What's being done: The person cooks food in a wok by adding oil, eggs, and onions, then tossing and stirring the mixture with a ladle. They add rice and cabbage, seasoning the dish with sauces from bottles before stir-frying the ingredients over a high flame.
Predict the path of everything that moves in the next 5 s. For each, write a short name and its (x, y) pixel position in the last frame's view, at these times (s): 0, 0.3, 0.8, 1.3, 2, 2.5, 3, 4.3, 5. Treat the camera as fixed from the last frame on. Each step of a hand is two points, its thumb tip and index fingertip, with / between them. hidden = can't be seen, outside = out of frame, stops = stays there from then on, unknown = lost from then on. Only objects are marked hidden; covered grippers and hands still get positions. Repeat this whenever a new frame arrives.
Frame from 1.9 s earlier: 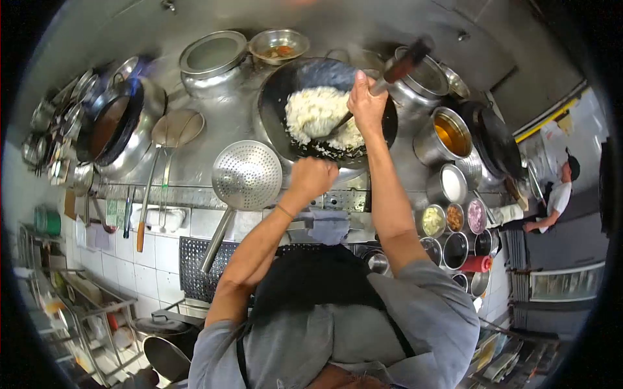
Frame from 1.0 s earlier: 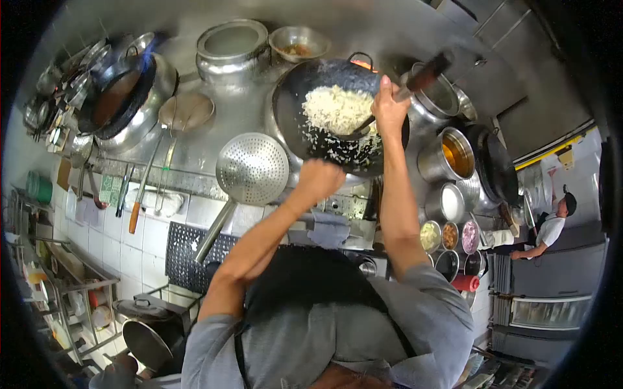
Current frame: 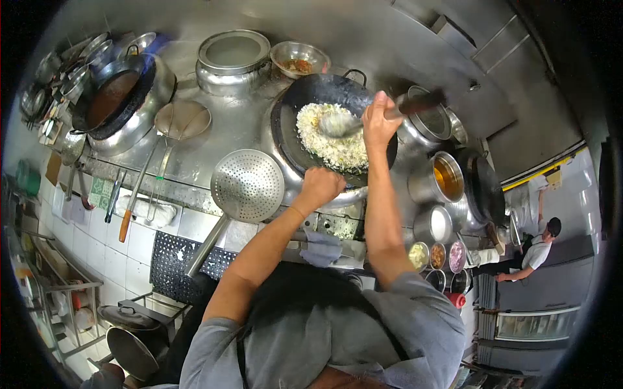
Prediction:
black wok: (338, 128) (337, 129) (336, 128) (336, 129) (334, 129) (329, 129) (329, 151) (330, 144) (335, 129)
steel ladle with dark wooden handle: (378, 115) (369, 104) (371, 99) (376, 129) (402, 129) (362, 136) (388, 129) (405, 139) (426, 147)
left hand: (341, 179)/(332, 186) (341, 179)/(333, 186) (342, 178)/(331, 186) (342, 180)/(332, 187) (344, 179)/(333, 186) (342, 181)/(333, 188) (333, 214)/(322, 219) (342, 200)/(331, 207) (337, 179)/(329, 185)
right hand: (370, 93)/(366, 109) (364, 83)/(358, 97) (369, 79)/(364, 93) (385, 101)/(382, 121) (423, 102)/(415, 116) (383, 109)/(379, 128) (400, 96)/(396, 119) (415, 105)/(409, 130) (448, 134)/(433, 148)

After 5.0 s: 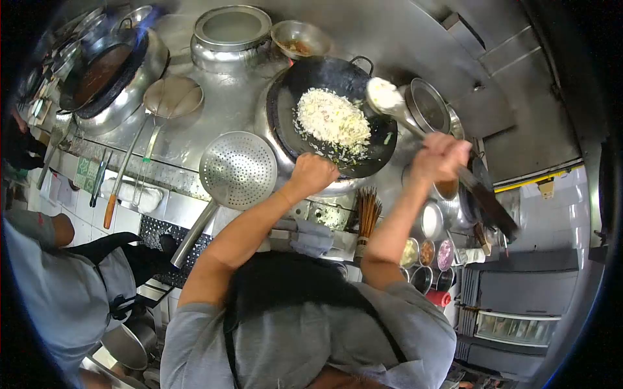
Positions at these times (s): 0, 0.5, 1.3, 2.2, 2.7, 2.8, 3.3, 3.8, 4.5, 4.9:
black wok: (336, 117) (334, 115) (336, 116) (339, 118) (326, 135) (338, 125) (322, 141) (325, 129) (334, 115) (344, 123)
steel ladle with dark wooden handle: (433, 148) (380, 108) (367, 86) (406, 126) (395, 139) (383, 127) (384, 144) (395, 136) (358, 115) (375, 124)
left hand: (335, 169)/(325, 175) (335, 169)/(325, 175) (334, 169)/(324, 174) (335, 169)/(325, 174) (349, 193)/(340, 196) (335, 202)/(328, 199) (333, 208)/(323, 203) (330, 202)/(321, 198) (335, 169)/(326, 174) (336, 188)/(325, 194)
right hand: (459, 139)/(441, 150) (388, 85)/(387, 105) (368, 67)/(362, 82) (429, 103)/(422, 117) (420, 99)/(416, 122) (399, 98)/(395, 106) (425, 100)/(415, 111) (407, 85)/(412, 99) (366, 90)/(363, 108) (383, 94)/(375, 112)

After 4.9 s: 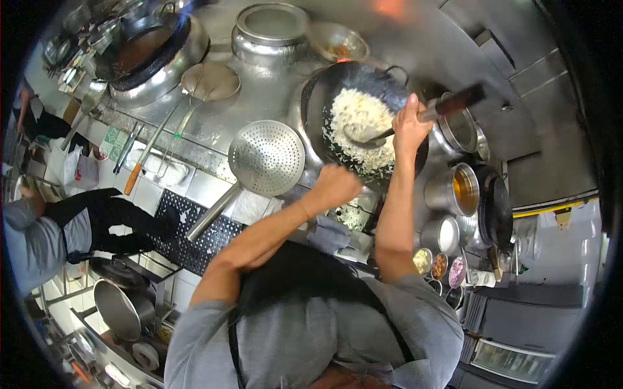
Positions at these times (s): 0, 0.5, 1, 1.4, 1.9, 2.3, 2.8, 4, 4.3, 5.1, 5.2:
steel ladle with dark wooden handle: (403, 125) (421, 140) (429, 136) (447, 140) (407, 114) (351, 183) (334, 167) (337, 173) (337, 173) (336, 166) (335, 167)
red squeeze bottle: (449, 313) (449, 313) (449, 313) (449, 313) (449, 313) (449, 313) (453, 317) (461, 196) (435, 172) (454, 319) (442, 318)
left hand: (360, 185)/(348, 190) (363, 169)/(353, 174) (353, 201)/(340, 206) (365, 168)/(354, 173) (367, 168)/(354, 172) (364, 171)/(354, 170) (369, 166)/(355, 167) stops
right hand: (413, 97)/(405, 114) (434, 111)/(425, 127) (444, 111)/(435, 129) (470, 125)/(456, 133) (412, 86)/(411, 103) (343, 177)/(348, 163) (449, 296)/(456, 314) (448, 187)/(467, 172) (415, 169)/(426, 150) (459, 312)/(465, 324) (446, 313)/(451, 322)

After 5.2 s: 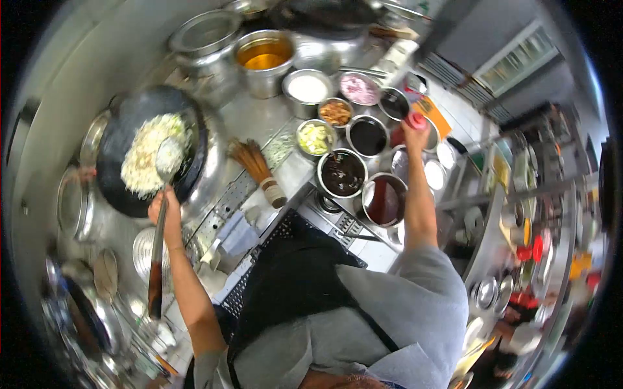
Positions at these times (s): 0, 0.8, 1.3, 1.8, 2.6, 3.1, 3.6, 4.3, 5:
black wok: (151, 151) (142, 154) (145, 148) (145, 175) (158, 182) (152, 174) (152, 170) (149, 165) (153, 163)
steel ladle with dark wooden handle: (161, 224) (155, 181) (122, 149) (130, 159) (110, 135) (126, 141) (133, 152) (84, 156) (112, 155)
red squeeze bottle: (408, 129) hidden hidden hidden hidden hidden hidden hidden (345, 210)
left hand: (167, 187)/(169, 196) (177, 194)/(177, 198) (180, 192)/(180, 196) (173, 213)/(171, 213) (180, 228)/(183, 241) (159, 204)/(164, 216) (170, 207)/(176, 217) (171, 214)/(180, 223) (171, 196)/(178, 206)
right hand: (405, 121)/(421, 119) (140, 197)/(143, 188) (95, 138)/(115, 146) (90, 114)/(104, 138) (67, 86)/(96, 108) (93, 96)/(117, 116) (107, 129)/(125, 140) (52, 133)/(81, 135) (83, 137)/(100, 145)

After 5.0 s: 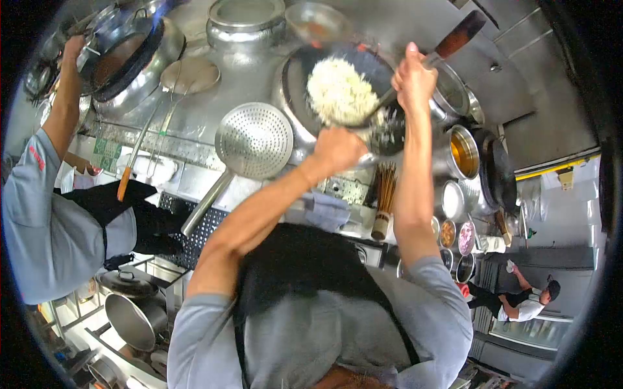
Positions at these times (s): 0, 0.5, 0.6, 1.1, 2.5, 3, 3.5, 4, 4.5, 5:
steel ladle with dark wooden handle: (404, 83) (459, 100) (473, 110) (425, 88) (377, 86) (432, 92) (404, 88) (428, 98) (484, 110) (381, 83)
left hand: (362, 144)/(351, 152) (348, 155)/(337, 164) (352, 138)/(340, 144) (380, 150)/(366, 153) (356, 137)/(345, 143) (355, 134)/(344, 141) (365, 151)/(351, 157) (359, 180)/(344, 185) (354, 140)/(343, 147) (354, 137)/(343, 142)
right hand: (412, 44)/(411, 67) (488, 73)/(475, 97) (510, 96)/(489, 112) (433, 50)/(433, 73) (390, 58)/(385, 73) (447, 59)/(434, 73) (409, 53)/(406, 74) (446, 60)/(438, 85) (522, 93)/(501, 113) (391, 59)/(385, 73)

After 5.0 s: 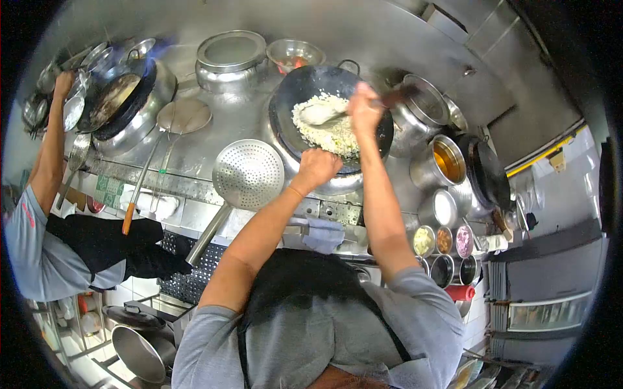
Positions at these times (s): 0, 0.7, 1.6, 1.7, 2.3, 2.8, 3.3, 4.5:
black wok: (332, 119) (336, 119) (327, 125) (335, 125) (331, 118) (331, 118) (326, 132) (330, 119)
steel ladle with dark wooden handle: (356, 108) (397, 115) (387, 114) (382, 110) (381, 110) (398, 117) (391, 113) (372, 113)
left hand: (339, 161)/(329, 167) (339, 161)/(330, 167) (349, 161)/(339, 168) (340, 182)/(330, 188) (342, 160)/(333, 167) (338, 159)/(328, 167) (356, 176)/(344, 182) (341, 162)/(331, 169)
right hand: (363, 84)/(359, 98) (408, 89)/(404, 104) (390, 77)/(390, 98) (381, 78)/(382, 98) (391, 86)/(382, 102) (408, 91)/(401, 105) (396, 77)/(396, 101) (376, 88)/(371, 104)

